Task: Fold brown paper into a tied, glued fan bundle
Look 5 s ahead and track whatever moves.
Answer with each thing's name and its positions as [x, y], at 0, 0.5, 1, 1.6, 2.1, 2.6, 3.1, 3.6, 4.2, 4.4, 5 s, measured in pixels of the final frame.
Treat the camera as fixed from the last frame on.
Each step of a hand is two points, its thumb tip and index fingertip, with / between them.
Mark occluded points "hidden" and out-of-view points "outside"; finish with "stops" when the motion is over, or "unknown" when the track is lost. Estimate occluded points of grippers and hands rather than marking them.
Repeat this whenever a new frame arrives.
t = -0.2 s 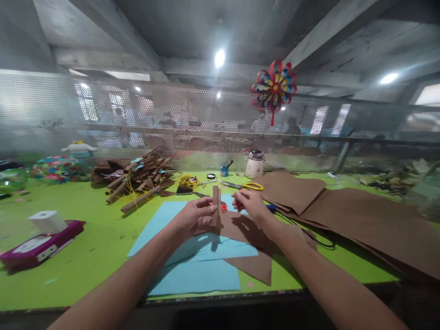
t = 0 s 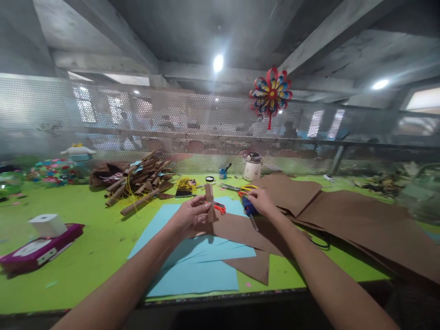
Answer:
pleated brown paper strip: [210, 203] [185, 188] [190, 193] [191, 191] [195, 193] [196, 200] [191, 196] [188, 188] [186, 186] stops
red and yellow scissors: [242, 190] [242, 190] [242, 190] [235, 186] [239, 186] [245, 175] [219, 214] [217, 218] [217, 217] stops
long brown paper offcut: [247, 231] [241, 230] [242, 231] [240, 228] [243, 228] [251, 236] [235, 233] [280, 241] stops
left hand: [212, 206]/[213, 198] [190, 191]/[188, 187] [194, 193]/[193, 189] [194, 192]/[193, 188] [199, 195]/[199, 190] [200, 201]/[198, 198] [194, 197]/[192, 194] [189, 190]/[188, 186] [187, 189]/[186, 183] [187, 189]/[185, 182] [185, 187]/[184, 179]
right hand: [249, 196]/[246, 199] [252, 200]/[249, 203] [249, 192]/[246, 197] [250, 196]/[241, 190] [248, 191]/[241, 184] [244, 180]/[241, 172] [221, 214]/[224, 204] [219, 223]/[222, 212] [222, 224]/[222, 211] [222, 224]/[222, 211] [217, 226]/[221, 211]

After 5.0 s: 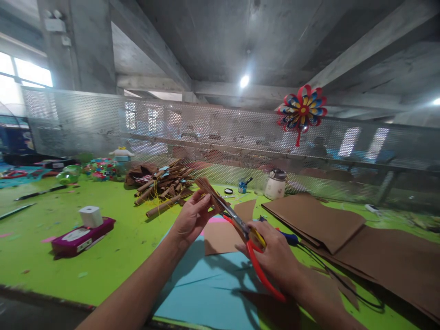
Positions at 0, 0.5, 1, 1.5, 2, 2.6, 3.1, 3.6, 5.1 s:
pleated brown paper strip: [210, 194] [210, 194] [210, 193] [210, 193] [210, 194] [213, 196] [215, 197] [218, 200] [226, 206]
left hand: [211, 198]/[210, 190] [211, 197]/[209, 190] [211, 198]/[209, 190] [210, 197]/[209, 190] [211, 197]/[209, 190] [214, 199]/[211, 189] [215, 200]/[213, 189] [219, 203]/[216, 191] [227, 212]/[225, 195]

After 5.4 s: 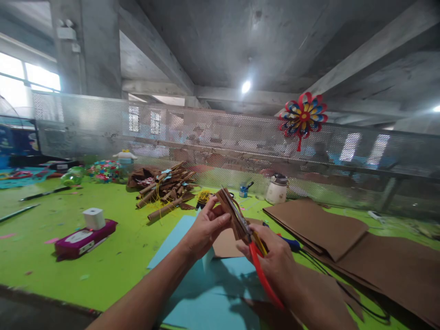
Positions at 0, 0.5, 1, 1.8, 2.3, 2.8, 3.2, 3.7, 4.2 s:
pleated brown paper strip: [230, 211] [230, 212] [226, 211] [223, 208] [219, 209] [214, 207] [211, 205] [216, 218] [213, 215]
red and yellow scissors: [254, 245] [256, 246] [286, 226] [252, 260] [241, 278] [247, 254] [276, 227] [320, 241] [330, 249]
long brown paper offcut: [323, 288] [324, 289] [312, 283] [312, 283] [312, 283] [312, 283] [312, 283] [312, 283] [296, 276]
left hand: [231, 216]/[229, 199] [231, 216]/[229, 200] [226, 213]/[226, 199] [224, 212]/[226, 201] [220, 212]/[223, 203] unknown
right hand: [243, 246]/[245, 230] [244, 246]/[245, 233] [280, 208]/[275, 211] [252, 255]/[249, 247] [244, 284]/[235, 264] [251, 261]/[243, 241] [270, 228]/[270, 216] [318, 239]/[322, 230] [270, 248]/[273, 242]

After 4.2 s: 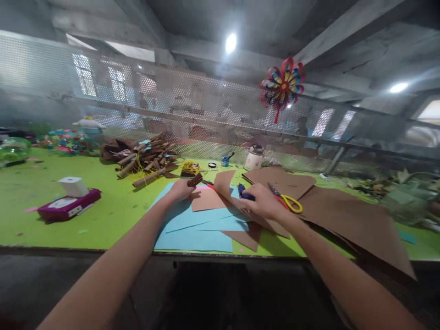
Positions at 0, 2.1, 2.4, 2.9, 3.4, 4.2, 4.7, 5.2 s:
pleated brown paper strip: [195, 181] [198, 156] [243, 160] [240, 167] [238, 174] [236, 177] [233, 179] [233, 179]
long brown paper offcut: [253, 209] [252, 178] [255, 179] [256, 175] [261, 177] [246, 179] stops
blue glue gun: [245, 193] [245, 193] [245, 193] [245, 193] [245, 192] [255, 181] [258, 183] [258, 183]
orange utility knife: [209, 184] [209, 184] [209, 184] [209, 184] [209, 184] [209, 184] [209, 184] [218, 181]
stack of light blue paper: [198, 223] [198, 223] [198, 223] [198, 223] [198, 223] [198, 223] [200, 208] [194, 218]
left hand: [194, 190]/[194, 190] [206, 168]/[203, 163] [244, 170]/[243, 167] [242, 176]/[238, 171] [240, 181]/[233, 175] [239, 184]/[232, 175] [202, 188]/[200, 187] [191, 198]/[188, 185]
right hand: [240, 200]/[244, 196] [243, 180]/[238, 181] [247, 181]/[241, 180] [250, 182]/[250, 182] [249, 193]/[251, 193] [262, 184]/[261, 185] [239, 187]/[238, 189] [221, 187]/[221, 182]

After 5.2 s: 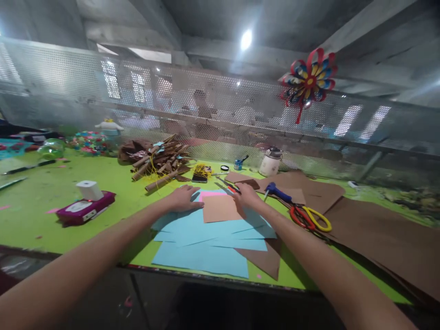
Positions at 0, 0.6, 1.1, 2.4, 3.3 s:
orange utility knife: [232, 188] [265, 202] hidden [294, 219] [294, 219]
stack of light blue paper: [206, 233] [206, 230] [204, 236] [215, 254] [215, 228]
tan paper square: [222, 209] [222, 209] [222, 209] [224, 237] [223, 212]
pink paper square: [212, 194] [212, 194] [212, 194] [209, 209] [210, 189]
left hand: [203, 205]/[200, 189] [216, 209]/[209, 196] [212, 214]/[215, 196] [214, 277]/[207, 260] unknown
right hand: [235, 194]/[235, 188] [264, 206]/[266, 198] [222, 208]/[218, 191] [222, 218]/[223, 207] [230, 200]/[222, 192]

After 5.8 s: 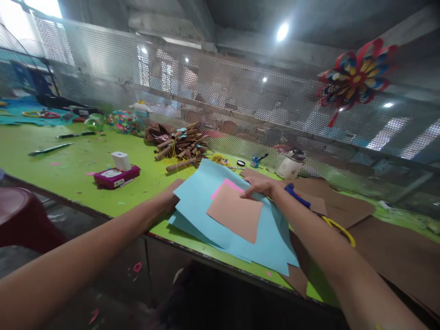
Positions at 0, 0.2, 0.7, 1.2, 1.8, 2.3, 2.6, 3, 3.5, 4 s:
stack of light blue paper: [230, 220] [226, 217] [220, 194] [214, 149] [220, 172] [230, 167] [230, 174] [231, 169] stops
tan paper square: [235, 212] [232, 210] [224, 191] [228, 164] [232, 180] [238, 184] [238, 212] stops
pink paper square: [224, 187] [221, 186] [217, 167] [219, 137] [216, 195] [212, 180] [218, 197] stops
left hand: [199, 188]/[198, 192] [200, 173]/[200, 182] [203, 175]/[199, 169] [199, 153]/[194, 142] [204, 172]/[205, 163] [205, 171]/[210, 161] [205, 177]/[211, 165] [207, 170]/[208, 168] [202, 167]/[206, 162] [202, 169]/[204, 166]
right hand: [243, 197]/[236, 191] [240, 197]/[233, 191] [233, 179]/[228, 170] [241, 151]/[234, 144] [245, 172]/[239, 169] [253, 171]/[249, 165] [250, 172]/[242, 158] [252, 161]/[255, 164] [266, 163]/[258, 154] [271, 189]/[266, 177]

